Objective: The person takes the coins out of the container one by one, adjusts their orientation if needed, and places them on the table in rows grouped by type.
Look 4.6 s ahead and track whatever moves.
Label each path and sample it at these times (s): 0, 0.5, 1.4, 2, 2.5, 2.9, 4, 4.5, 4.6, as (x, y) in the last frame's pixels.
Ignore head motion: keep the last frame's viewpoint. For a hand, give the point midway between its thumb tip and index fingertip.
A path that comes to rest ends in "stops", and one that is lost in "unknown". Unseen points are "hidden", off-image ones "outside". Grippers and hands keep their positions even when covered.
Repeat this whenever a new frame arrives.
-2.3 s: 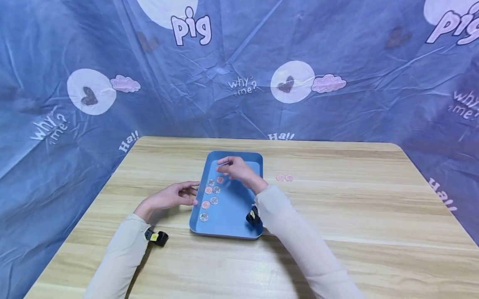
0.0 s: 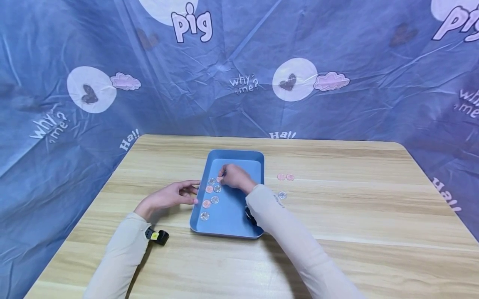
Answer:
copper coin: (220, 179) (220, 180) (220, 174) (215, 161) (225, 160) (244, 158) (288, 166) (298, 173) (299, 174)
right hand: (223, 181) (225, 182) (222, 174) (218, 160) (227, 160) (247, 158) (294, 167) (304, 175) (305, 175)

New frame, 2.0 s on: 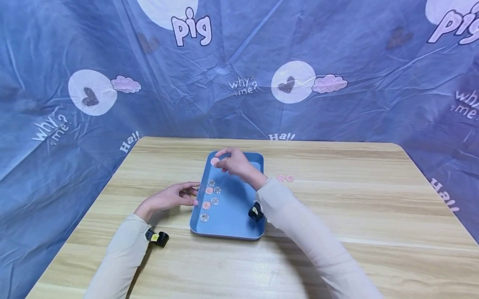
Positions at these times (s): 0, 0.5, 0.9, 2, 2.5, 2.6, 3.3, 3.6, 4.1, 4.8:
copper coin: (215, 162) (224, 161) (244, 159) (287, 167) (297, 174) (298, 175) stops
right hand: (217, 161) (227, 161) (246, 159) (293, 168) (303, 176) (304, 176) (304, 180) (304, 181) (306, 178) (303, 156)

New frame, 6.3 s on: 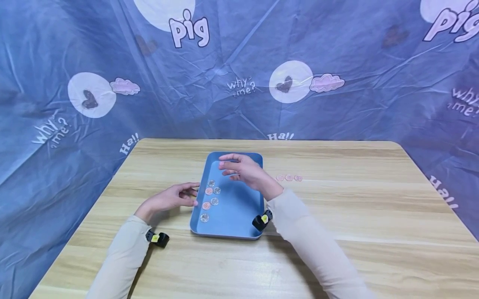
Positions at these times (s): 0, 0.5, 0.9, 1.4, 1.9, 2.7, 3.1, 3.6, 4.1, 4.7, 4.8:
right hand: (224, 162) (220, 165) (217, 173) (217, 182) (218, 190) (220, 193) stops

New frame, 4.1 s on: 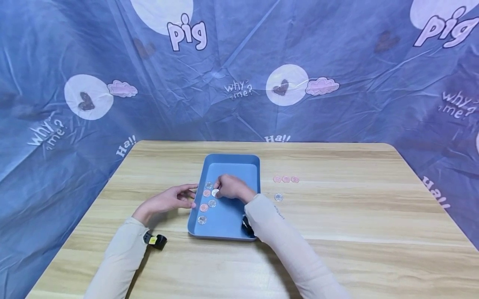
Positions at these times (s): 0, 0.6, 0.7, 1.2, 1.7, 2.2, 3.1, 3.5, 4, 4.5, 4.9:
silver coin: (215, 193) (216, 191) (217, 190) (216, 183) (215, 175) (233, 175) (281, 181) (287, 189) (289, 193) stops
right hand: (219, 195) (220, 194) (221, 194) (218, 184) (218, 175) (236, 175) (287, 184) (293, 192) (295, 196) stops

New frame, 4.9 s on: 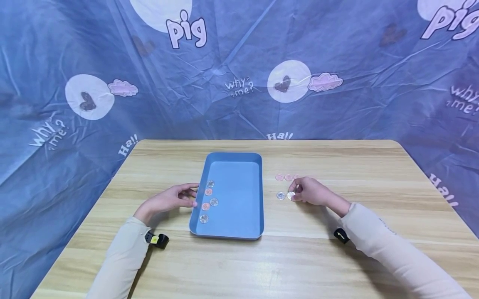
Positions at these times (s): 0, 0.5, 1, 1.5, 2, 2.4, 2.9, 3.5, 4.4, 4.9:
right hand: (296, 198) (296, 197) (301, 186) (295, 168) (264, 160) (242, 157) (225, 164) (215, 187) (218, 205) (218, 206)

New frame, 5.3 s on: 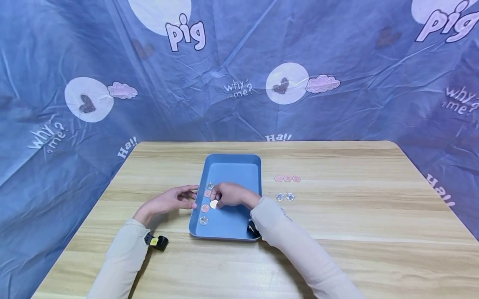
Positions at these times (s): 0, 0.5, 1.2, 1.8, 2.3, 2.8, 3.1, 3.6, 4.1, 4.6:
silver coin: (214, 204) (214, 203) (212, 201) (204, 189) (199, 177) (213, 170) (237, 172) (272, 172) (296, 185) (303, 192)
right hand: (218, 207) (218, 206) (216, 203) (207, 191) (203, 177) (218, 170) (241, 172) (277, 173) (301, 187) (308, 194)

